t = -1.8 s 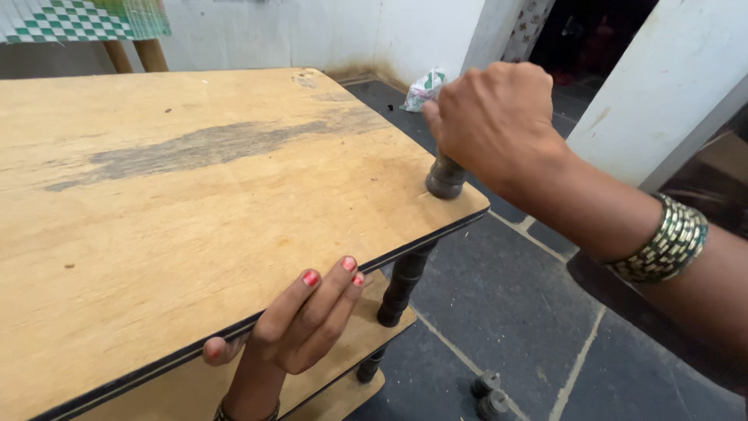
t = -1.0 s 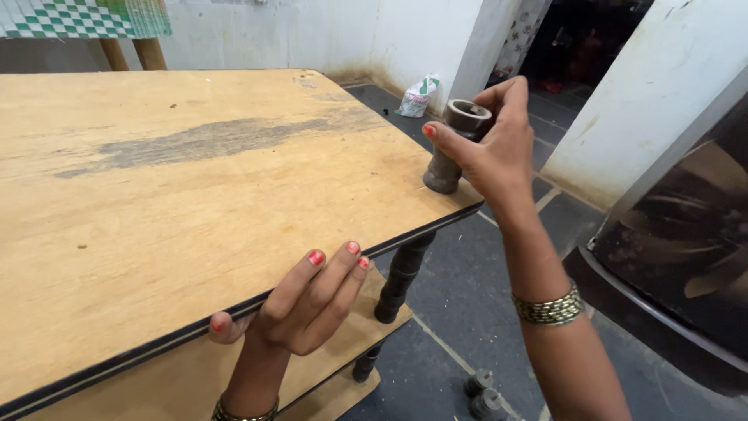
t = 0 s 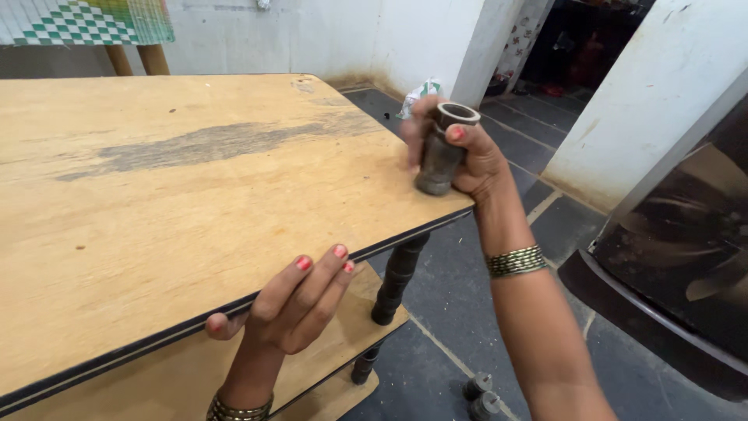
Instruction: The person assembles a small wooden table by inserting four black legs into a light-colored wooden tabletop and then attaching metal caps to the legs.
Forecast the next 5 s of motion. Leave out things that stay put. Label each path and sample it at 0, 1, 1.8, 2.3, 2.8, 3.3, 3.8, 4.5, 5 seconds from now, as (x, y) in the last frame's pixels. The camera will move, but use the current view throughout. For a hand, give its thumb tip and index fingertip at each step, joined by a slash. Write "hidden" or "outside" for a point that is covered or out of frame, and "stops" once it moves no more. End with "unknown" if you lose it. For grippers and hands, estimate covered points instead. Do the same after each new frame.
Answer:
three-tier light wooden table: (196, 222) (301, 194) (236, 211) (231, 212) (229, 225) (237, 221) (256, 216) (271, 217) (272, 223)
short dark turned table leg: (444, 150) (483, 144) (447, 157) (428, 170) (439, 163) (431, 155) (442, 159) (472, 165) (423, 184)
left hand: (344, 271)/(344, 261) (509, 163)/(494, 115) (482, 131)/(485, 119) (493, 142)/(430, 127) (478, 154)/(446, 132) (464, 133)/(454, 123) (482, 102)/(469, 129) (543, 126)/(482, 152) (474, 146)/(415, 144)
right hand: (445, 128)/(421, 104) (491, 183)/(504, 173) (389, 221)/(400, 203) (382, 219)/(393, 204) (380, 242)/(378, 227) (376, 227)/(383, 212) (382, 243)/(380, 227) (391, 253)/(385, 222) (383, 238)/(390, 213)

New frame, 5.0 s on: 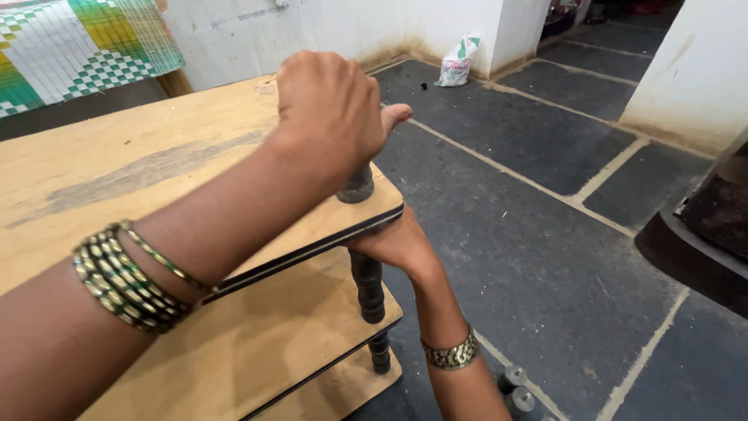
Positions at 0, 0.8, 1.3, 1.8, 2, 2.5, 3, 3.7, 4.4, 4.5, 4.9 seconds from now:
three-tier light wooden table: (146, 251) (152, 243) (146, 244) (141, 229) (140, 229) (130, 244) (118, 242) (124, 235) (132, 229) (127, 233) (140, 231)
short dark turned table leg: (355, 173) (367, 149) (355, 148) (359, 126) (374, 133) (362, 144) (354, 133) (362, 139) (360, 136) (357, 137) (348, 138)
left hand: (412, 116)/(333, 130) (371, 60)/(375, 99) (344, 20)/(375, 114) (295, 57)/(355, 81) (332, 51)/(384, 93) (352, 31)/(398, 107) (385, 102)/(362, 92) (381, 138)/(388, 105) (393, 141)/(390, 121) (386, 147)/(385, 122) (381, 155)/(383, 125)
right hand: (341, 233)/(349, 204) (348, 238)/(347, 220) (361, 253)/(353, 236) (345, 221)/(370, 198) (348, 221)/(360, 215) (353, 240)/(358, 224) (349, 219)/(368, 208) (357, 228)/(360, 215) (350, 229)/(357, 214) (352, 232)/(358, 212) (351, 243)/(355, 216)

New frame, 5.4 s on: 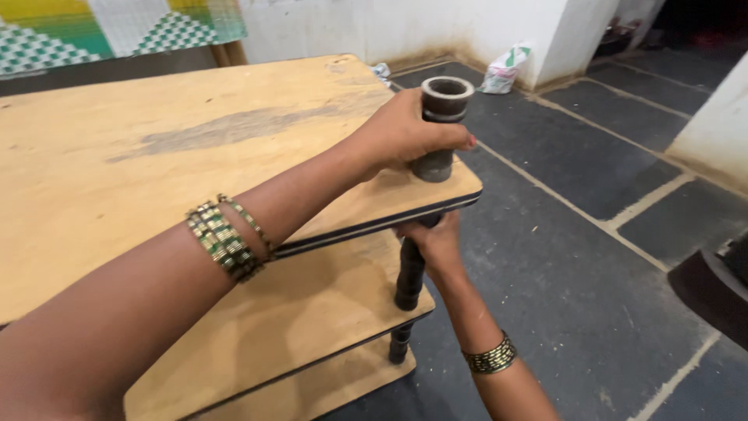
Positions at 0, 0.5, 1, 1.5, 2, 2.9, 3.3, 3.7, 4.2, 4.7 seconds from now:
three-tier light wooden table: (210, 193) (200, 205) (151, 229) (147, 224) (172, 200) (180, 179) (171, 172) (206, 167) (266, 146) (275, 163)
short dark turned table leg: (439, 130) (338, 5) stops
left hand: (465, 142)/(454, 124) (186, 335)/(151, 268) outside outside outside outside (17, 294)/outside (119, 320)/(113, 259) (328, 291)/(295, 236) (360, 318)/(325, 264)
right hand: (399, 223)/(409, 199) (414, 223)/(466, 197) (393, 239)/(451, 184) (301, 243)/(407, 211) (350, 192)/(388, 144) (261, 247)/(299, 200) (247, 248)/(280, 203) (324, 217)/(330, 201) (462, 154)/(429, 147) (470, 154)/(444, 152)

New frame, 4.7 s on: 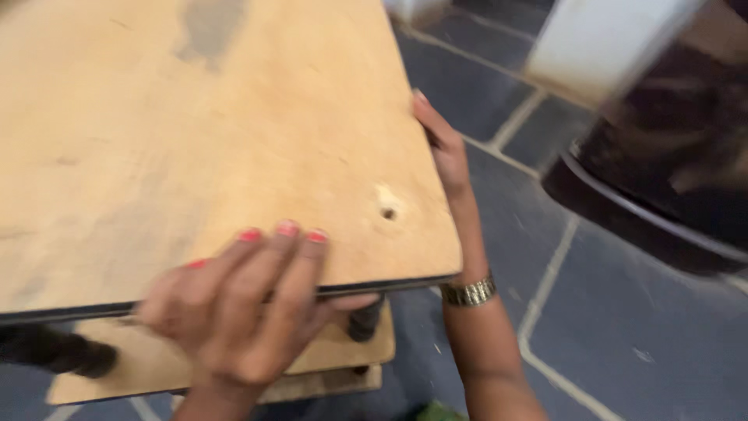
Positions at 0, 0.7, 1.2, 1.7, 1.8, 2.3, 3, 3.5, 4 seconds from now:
three-tier light wooden table: (199, 134) (208, 123) (178, 109) (166, 130) (153, 127) (145, 148) (152, 141) (128, 136) (123, 130)
short dark turned table leg: hidden hidden hidden (469, 166) (502, 112) (471, 97) (452, 97) (416, 122) (422, 113)
left hand: (362, 294)/(307, 246) (388, 340)/(384, 334) (391, 324)/(378, 325) (389, 325)/(382, 322) (385, 325)/(382, 324) (379, 323)/(370, 324) (361, 241)/(347, 239) (365, 216)/(363, 217) (366, 213)/(367, 206)
right hand: (417, 100)/(389, 101) (427, 281)/(431, 267) (442, 323)/(448, 312) (461, 160)/(473, 146) (496, 113)/(519, 79) (463, 146)/(567, 5) (433, 149)/outside (419, 155)/(472, 12) (434, 241)/(457, 193)

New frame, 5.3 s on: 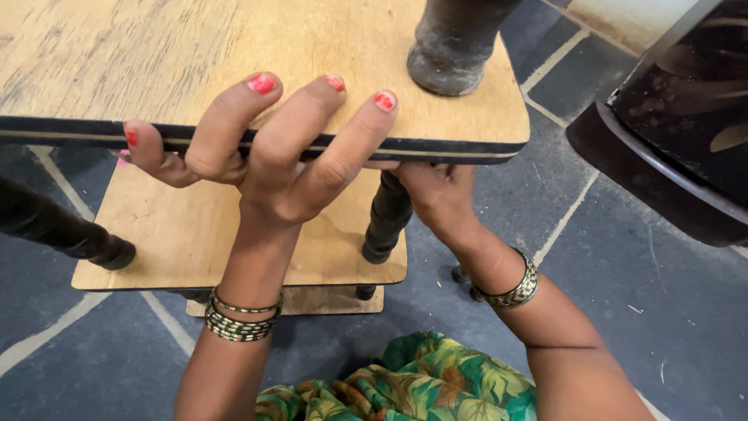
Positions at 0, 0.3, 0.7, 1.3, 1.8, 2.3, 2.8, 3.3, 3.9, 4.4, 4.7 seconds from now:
three-tier light wooden table: (234, 99) (223, 101) (214, 98) (233, 98) (225, 97) (205, 107) (153, 72) (116, 67) (117, 102) (125, 64) outside
short dark turned table leg: (462, 29) (462, 29) (462, 29) (466, 31) (472, 45) (468, 38) outside outside (435, 5) outside outside
left hand: (399, 127)/(379, 102) (403, 148)/(379, 101) (388, 134)/(391, 94) (355, 105)/(402, 91) (370, 105)/(407, 89) (373, 85)/(401, 88) (355, 81)/(384, 80) (348, 79)/(383, 70) (359, 86)/(379, 62) (348, 87)/(380, 81) (367, 87)/(387, 82)
right hand: (393, 154)/(383, 141) (392, 156)/(381, 147) (498, 106)/(463, 108) outside/(540, 32) (549, 5)/(538, 41) (515, 12)/(511, 36) outside outside outside outside outside

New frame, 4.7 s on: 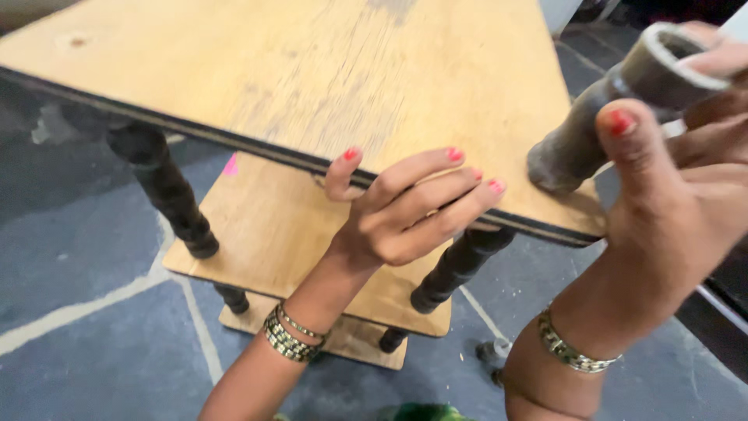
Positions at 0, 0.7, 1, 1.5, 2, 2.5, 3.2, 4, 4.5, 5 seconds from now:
three-tier light wooden table: (321, 94) (364, 58) (374, 35) (382, 39) stops
short dark turned table leg: (614, 111) (634, 103) (619, 108) (606, 116) (597, 121) (596, 120) (587, 121) (590, 117) (612, 99) (588, 114)
left hand: (477, 185)/(498, 187) (496, 201)/(489, 191) (528, 204)/(524, 172) (570, 153)/(584, 112) (558, 156)/(556, 101) (550, 158)/(563, 113) (528, 155)/(536, 102) (567, 181)/(558, 94) (577, 167)/(552, 80) (577, 170)/(548, 89)
right hand: (683, 121)/(664, 74) (722, 116)/(694, 62) (634, 103)/outside (659, 120)/(677, 12) (659, 128)/(649, 33) (644, 134)/(631, 38) (548, 127)/(676, 23) (626, 120)/(632, 29) (660, 90)/outside (641, 114)/(629, 29)

